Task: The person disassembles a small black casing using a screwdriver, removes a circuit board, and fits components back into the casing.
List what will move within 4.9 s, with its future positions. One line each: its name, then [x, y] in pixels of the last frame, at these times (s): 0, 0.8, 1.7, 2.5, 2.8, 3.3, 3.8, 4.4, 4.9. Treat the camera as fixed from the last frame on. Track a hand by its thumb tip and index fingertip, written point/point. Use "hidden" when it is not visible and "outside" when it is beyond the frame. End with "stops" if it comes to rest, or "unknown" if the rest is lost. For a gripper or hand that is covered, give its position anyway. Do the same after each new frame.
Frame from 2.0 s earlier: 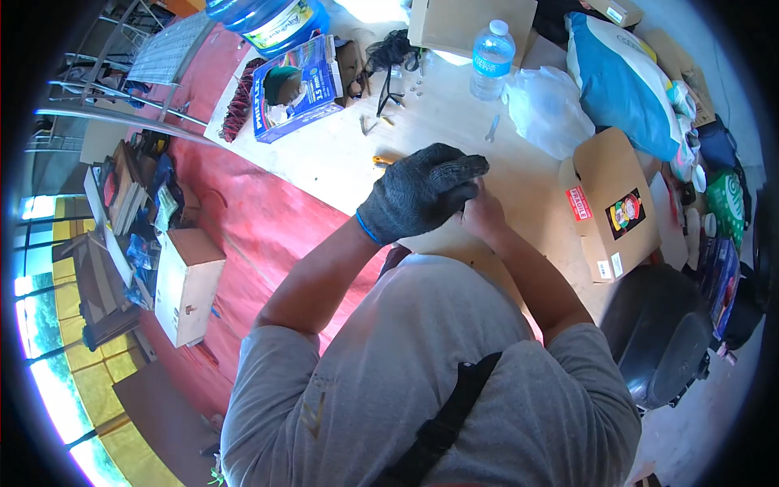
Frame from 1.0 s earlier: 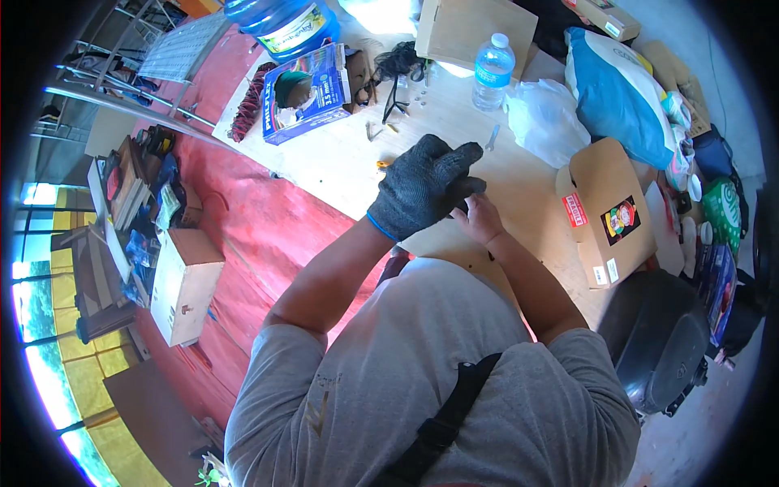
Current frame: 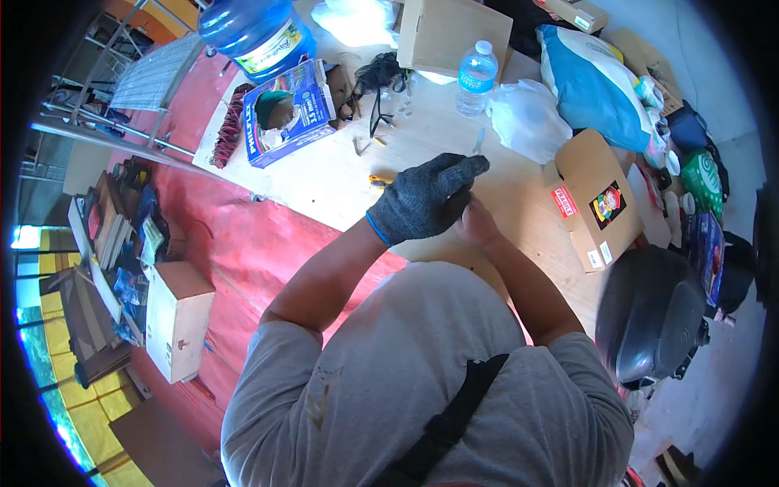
small black clip piece: hidden hidden hidden hidden hidden hidden [469, 199] [491, 195] [491, 195]
left hand: [470, 198]/[479, 164] [463, 194]/[472, 162] [457, 195]/[475, 169] [453, 194]/[466, 167] [457, 196]/[463, 159] [400, 157]/[395, 126] [434, 225]/[434, 202] [431, 227]/[432, 207] [411, 160]/[419, 126]
right hand: [448, 216]/[452, 192] [446, 213]/[446, 197] [444, 210]/[438, 196] [441, 208]/[434, 193] [445, 211]/[438, 197] [458, 209]/[452, 193] [463, 209]/[466, 198] [450, 216]/[452, 190] [444, 220]/[443, 195]

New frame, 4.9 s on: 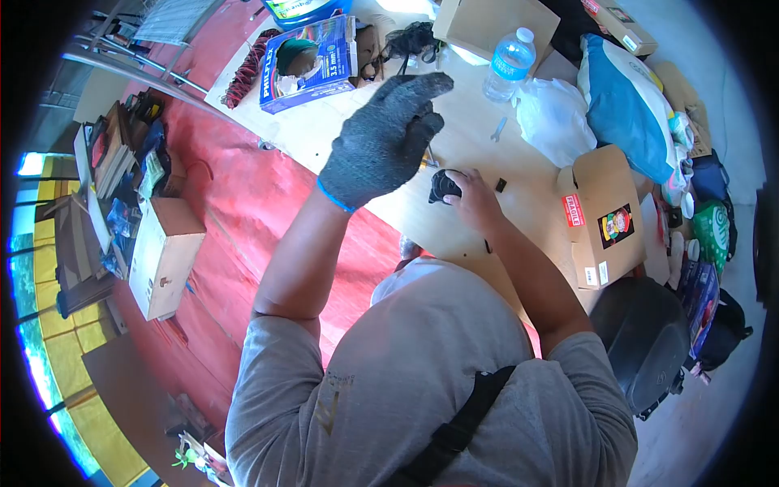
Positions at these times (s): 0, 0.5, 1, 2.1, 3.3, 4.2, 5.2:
screwdriver with black and blue handle: [427, 147] [446, 164] hidden hidden hidden [390, 187] [394, 261]
left hand: [425, 123]/[441, 88] [448, 145]/[459, 119] [460, 161]/[481, 133] [465, 155]/[471, 126] [436, 149]/[451, 121] [383, 207]/[377, 193] [393, 284]/[394, 269]

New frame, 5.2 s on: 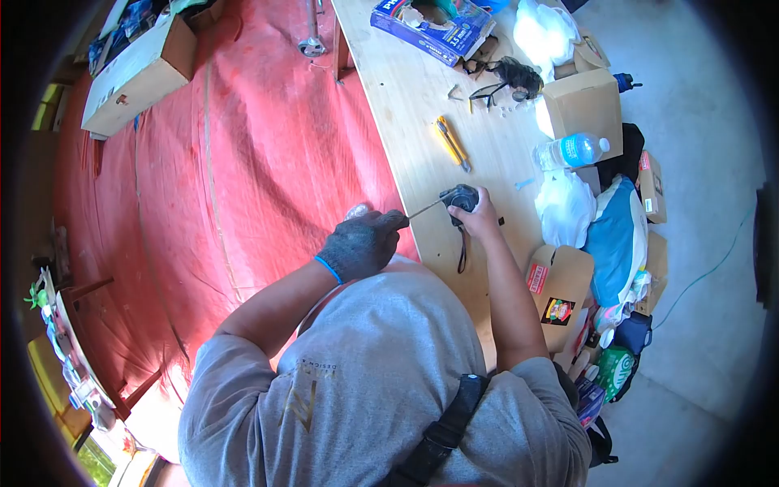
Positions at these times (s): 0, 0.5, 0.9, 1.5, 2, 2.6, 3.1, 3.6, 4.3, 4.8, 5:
black tape measure casing with wrist strap: [461, 200] [459, 202] [453, 206] [461, 203] [471, 213] [509, 201] [505, 213] [521, 222] [528, 228] [508, 220] [483, 226]
screwdriver with black and blue handle: [409, 217] [409, 217] [407, 219] [404, 193] [427, 194] [430, 194] [439, 195] stops
left hand: [394, 236]/[403, 224] [392, 240]/[401, 223] [392, 239]/[397, 225] [389, 214]/[395, 200] [416, 211]/[415, 201] [420, 216]/[424, 203] [426, 219]/[440, 198] stops
right hand: [449, 209]/[475, 188] [447, 211]/[473, 193] [443, 214]/[468, 197] [452, 207]/[470, 196] [473, 211]/[479, 199] [507, 209]/[518, 192] [497, 230]/[518, 202] [512, 234]/[535, 209] [528, 243]/[541, 214] [515, 234]/[516, 203] [488, 230]/[490, 210]

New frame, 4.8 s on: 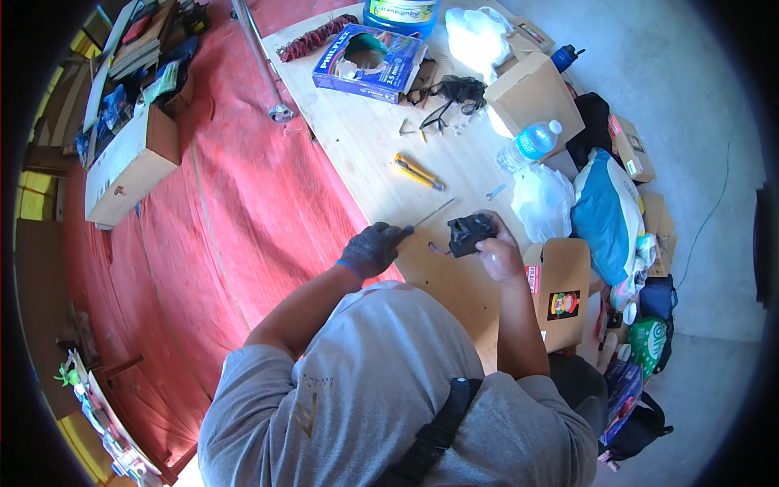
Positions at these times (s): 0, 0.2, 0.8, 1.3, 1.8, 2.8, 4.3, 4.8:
black tape measure casing with wrist strap: [471, 234] [456, 245] [455, 251] [455, 254] [453, 258] [460, 247] [448, 246] [448, 246]
screwdriver with black and blue handle: [414, 226] [414, 226] [437, 192] stops
small green and black component: hidden hidden hidden hidden hidden [444, 172] [453, 198] [452, 199]
left hand: [394, 252]/[409, 228] [396, 251]/[411, 228] [458, 154]/[455, 141] [489, 105]/[479, 99] [492, 106]/[488, 100] [446, 170]/[454, 159] [440, 205]/[445, 189] [437, 209]/[448, 202]
right hand: [480, 244]/[475, 215] [461, 248]/[461, 228] [457, 253]/[463, 242] [457, 253]/[464, 246] [454, 257]/[461, 251] [461, 248]/[459, 239] [468, 190]/[464, 190] [459, 197]/[460, 193]

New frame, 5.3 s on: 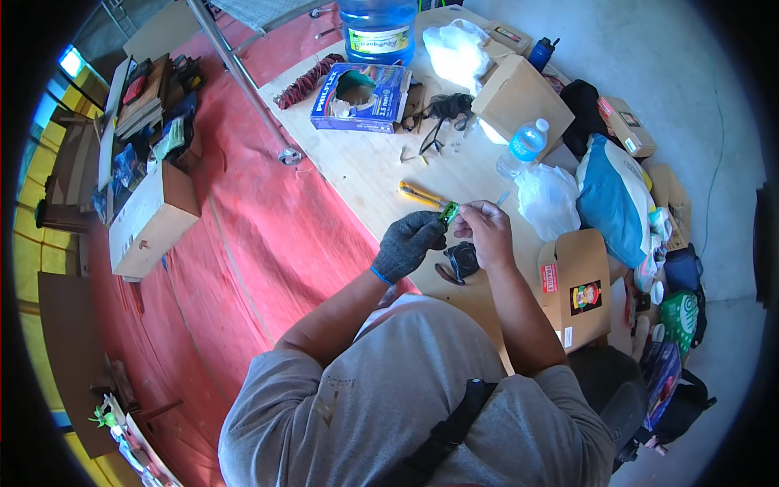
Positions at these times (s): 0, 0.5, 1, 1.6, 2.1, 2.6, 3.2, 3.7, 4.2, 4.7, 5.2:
small green and black component: [449, 213] [450, 219] [453, 216] [449, 222] [429, 246] [461, 184] stops
small black clip piece: hidden hidden hidden hidden [492, 245] [491, 249] [482, 255] stops
left hand: [436, 223]/[443, 220] [431, 226]/[438, 220] [430, 221]/[438, 213] [431, 221]/[437, 218] [430, 244]/[426, 247] [437, 243]/[434, 232] [437, 245]/[435, 235] [440, 253]/[436, 247] [436, 267]/[431, 264] [434, 264]/[430, 259] [432, 262]/[429, 257]
right hand: [462, 206]/[460, 210] [465, 210]/[460, 215] [470, 212]/[466, 216] [465, 219]/[462, 226] [491, 251]/[502, 244] [482, 248]/[484, 251] [474, 254]/[477, 257] [473, 256]/[474, 261] stops

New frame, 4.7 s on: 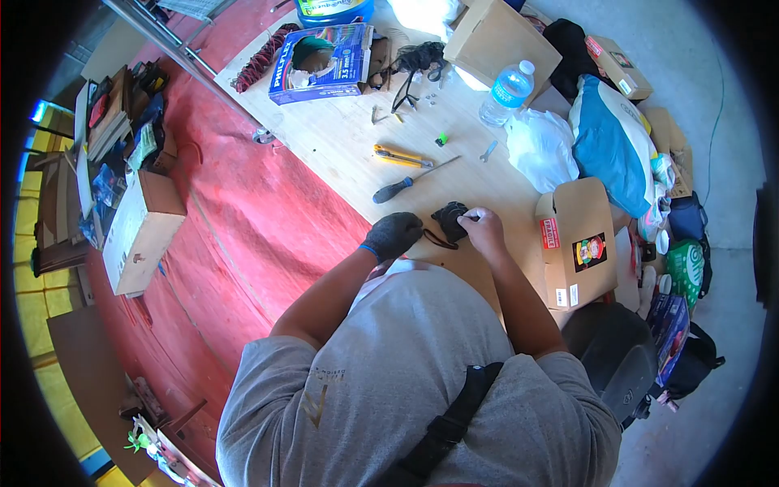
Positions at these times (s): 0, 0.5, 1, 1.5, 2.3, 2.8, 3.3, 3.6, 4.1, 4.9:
left hand: [421, 232]/[417, 226] [419, 229]/[416, 224] [419, 229]/[417, 223] [419, 229]/[416, 223] [418, 229]/[417, 223] [434, 230]/[432, 225] [455, 226]/[457, 220] [456, 219]/[457, 213] [440, 245]/[438, 244] [426, 253]/[422, 248]

